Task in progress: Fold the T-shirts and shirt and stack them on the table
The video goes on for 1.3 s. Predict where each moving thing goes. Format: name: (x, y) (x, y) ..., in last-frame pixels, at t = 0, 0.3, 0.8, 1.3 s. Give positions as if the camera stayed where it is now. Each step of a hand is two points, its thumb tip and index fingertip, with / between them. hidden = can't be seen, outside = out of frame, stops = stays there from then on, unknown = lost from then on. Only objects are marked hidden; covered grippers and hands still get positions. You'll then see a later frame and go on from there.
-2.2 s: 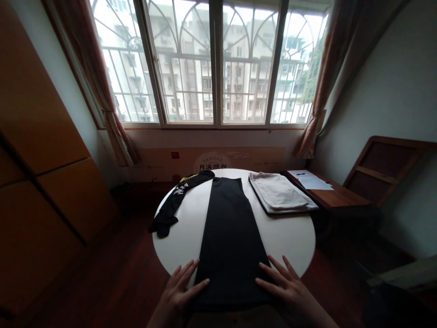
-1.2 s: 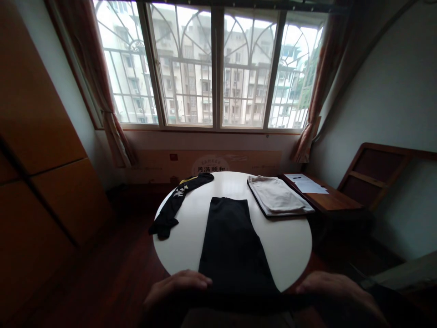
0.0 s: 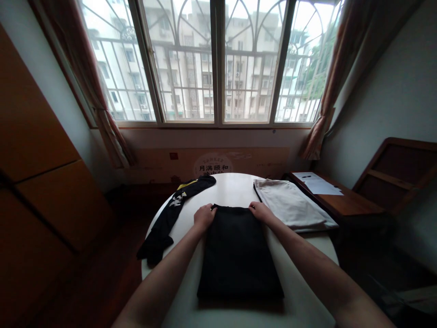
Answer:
left hand: (215, 207)/(214, 208) (231, 223)/(229, 212) (236, 231)/(230, 218) (252, 279)/(247, 251)
right hand: (250, 208)/(249, 209) (244, 210)/(242, 202) (236, 226)/(238, 214) (239, 225)/(239, 214)

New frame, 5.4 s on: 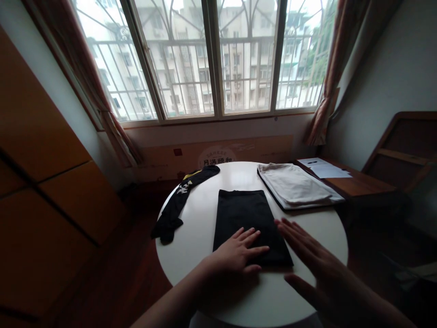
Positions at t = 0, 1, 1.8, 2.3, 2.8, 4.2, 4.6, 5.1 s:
plain black garment: (247, 222) (247, 222) (254, 250) (325, 233) (301, 130) (293, 178) stops
left hand: (261, 273)/(269, 248) (216, 248)/(226, 245) (220, 287)/(229, 281) (275, 182)/(274, 191) (284, 108)/(281, 112) (261, 222)/(267, 207) (244, 211)/(246, 202) (235, 210)/(235, 200)
right hand: (279, 270)/(270, 234) (259, 268)/(240, 231) (305, 290)/(294, 287) (380, 185)/(364, 181) (340, 104)/(335, 104) (291, 185)/(289, 177) (269, 185)/(269, 176) (243, 202)/(242, 191)

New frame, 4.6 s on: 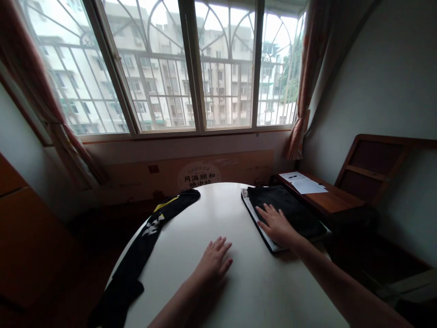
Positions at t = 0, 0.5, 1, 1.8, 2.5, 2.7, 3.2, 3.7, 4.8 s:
black T-shirt with yellow and white print: (144, 242) (144, 242) (144, 242) (144, 242) (145, 245) (164, 250) (221, 271) (224, 273) (210, 270)
left hand: (230, 261)/(231, 245) (219, 261)/(219, 243) (218, 258)/(221, 246) (213, 251)/(217, 243) (153, 246)/(154, 241) (179, 251)/(181, 247) (210, 251)/(214, 251) (206, 251)/(205, 249) (203, 235)/(203, 247)
right hand: (258, 222)/(257, 209) (228, 248)/(227, 230) (230, 256)/(226, 236) (230, 260)/(226, 243) (228, 263)/(219, 252) (230, 254)/(223, 243) (227, 265)/(224, 245) (235, 248)/(231, 249) (217, 315)/(202, 305)

